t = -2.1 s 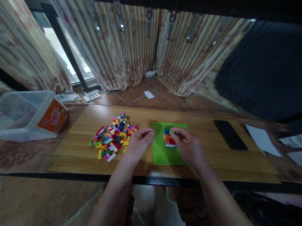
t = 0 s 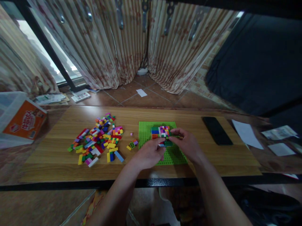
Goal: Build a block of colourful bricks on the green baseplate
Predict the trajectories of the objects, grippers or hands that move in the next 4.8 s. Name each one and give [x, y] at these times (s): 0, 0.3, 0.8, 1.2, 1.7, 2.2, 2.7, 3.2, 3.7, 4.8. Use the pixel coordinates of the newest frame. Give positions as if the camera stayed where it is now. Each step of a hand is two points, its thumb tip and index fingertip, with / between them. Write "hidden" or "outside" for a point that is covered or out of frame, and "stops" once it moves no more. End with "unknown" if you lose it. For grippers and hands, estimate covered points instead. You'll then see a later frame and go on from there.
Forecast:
white and pink brick piece: [93, 162] [93, 162] [93, 162] [93, 162] [93, 162] hidden hidden hidden hidden [98, 156]
left hand: [165, 149]/[169, 144] [165, 149]/[170, 145] [166, 150]/[170, 144] [157, 142]/[160, 138] [116, 117]/[121, 118] [90, 123]/[94, 122] [83, 126]/[85, 125] [80, 128]/[79, 127] [71, 130]/[71, 128] [57, 132]/[55, 131]
right hand: [169, 137]/[170, 133] [168, 136]/[170, 132] [168, 136]/[170, 133] [177, 127]/[178, 127] [160, 133]/[159, 133] [138, 144]/[135, 145] [125, 148]/[120, 147] [110, 153]/[108, 151] [119, 148]/[115, 147] [102, 158]/[102, 158]

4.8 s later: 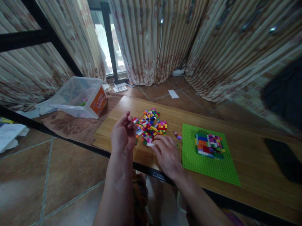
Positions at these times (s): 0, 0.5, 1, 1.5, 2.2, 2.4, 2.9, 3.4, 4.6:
small dark green brick: hidden hidden [171, 135] [196, 129] [202, 133] [206, 133] [209, 135] [202, 138] [231, 143]
white and pink brick piece: [150, 143] [164, 137] [169, 136] [162, 141] [161, 142] stops
left hand: [129, 114]/[129, 113] [168, 130]/[166, 133] [173, 140]/[172, 143] [163, 140]/[162, 146] [175, 133]/[177, 134] [174, 130]/[175, 133] [200, 136]/[202, 133] [201, 141]/[204, 132] [193, 144]/[195, 137]
right hand: [152, 146]/[151, 145] [165, 140]/[162, 140] [174, 136]/[172, 137] [198, 129]/[194, 133] [207, 131]/[202, 135] [213, 132]/[207, 135] [216, 132]/[211, 134] [206, 138]/[202, 139] [236, 143]/[233, 144]

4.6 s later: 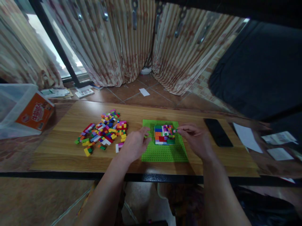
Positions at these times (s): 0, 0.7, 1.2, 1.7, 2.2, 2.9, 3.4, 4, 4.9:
small dark green brick: [176, 131] [167, 133] [167, 134] [166, 134] [166, 134] [166, 134] [166, 134] [166, 134] hidden
small yellow brick: hidden hidden hidden hidden hidden [131, 146] [131, 144] [130, 143] [168, 135]
left hand: [148, 139]/[151, 132] [150, 140]/[152, 136] [149, 140]/[152, 135] [147, 137]/[150, 133] [135, 125]/[135, 121] [114, 117]/[115, 117] [110, 117]/[111, 117] [110, 117]/[111, 117] [135, 125]/[135, 125]
right hand: [177, 130]/[177, 131] [168, 135]/[168, 137] [167, 135]/[171, 136] [176, 127]/[177, 131] [168, 131]/[173, 133] [139, 146]/[135, 149] [133, 147]/[132, 147] [132, 144]/[130, 146] [170, 135]/[167, 134]

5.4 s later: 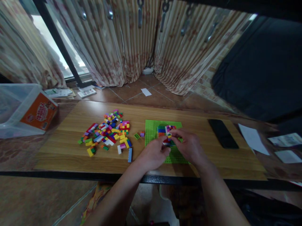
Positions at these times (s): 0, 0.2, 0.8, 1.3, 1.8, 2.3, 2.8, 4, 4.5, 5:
yellow brick: hidden hidden hidden hidden hidden hidden hidden [137, 131] [168, 133] [180, 136]
left hand: [169, 149]/[172, 143] [171, 150]/[172, 143] [171, 151]/[172, 142] [172, 151]/[171, 141] [172, 153]/[171, 141] [169, 149]/[171, 145] [119, 139]/[124, 138] [136, 134]/[136, 133] [160, 139]/[159, 136] [157, 140]/[158, 139]
right hand: [172, 136]/[168, 135] [173, 136]/[167, 133] [174, 136]/[170, 133] [171, 134]/[173, 130] [169, 134]/[173, 131] [171, 132]/[174, 132] [179, 128]/[178, 130] [174, 129]/[171, 129] [171, 134]/[168, 134] [183, 138]/[181, 137]

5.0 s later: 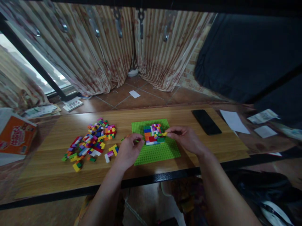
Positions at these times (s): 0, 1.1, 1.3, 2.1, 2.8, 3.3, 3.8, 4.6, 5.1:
left hand: [143, 141]/[144, 141] [142, 141]/[143, 141] [142, 142]/[143, 141] [141, 140]/[142, 140] [139, 142]/[142, 141] [102, 128]/[102, 127] [73, 134]/[73, 133] [45, 143]/[43, 143] [53, 140]/[52, 139]
right hand: [167, 135]/[165, 135] [162, 137]/[165, 136] [161, 136]/[165, 136] [166, 128]/[168, 133] [159, 134]/[162, 137] [156, 128]/[156, 133] [126, 147]/[125, 151] [103, 148]/[104, 147] [102, 150]/[102, 153]

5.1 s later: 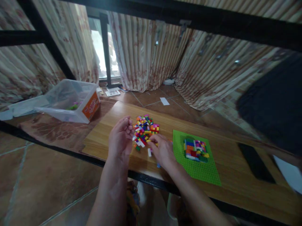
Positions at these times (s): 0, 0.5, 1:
yellow brick: [149, 141] [209, 152] [204, 153]
left hand: [131, 119]/[130, 118] [184, 139]/[181, 138] [195, 147]/[194, 148]
right hand: [151, 142]/[149, 143] [212, 153]/[210, 152] [208, 155]/[204, 154]

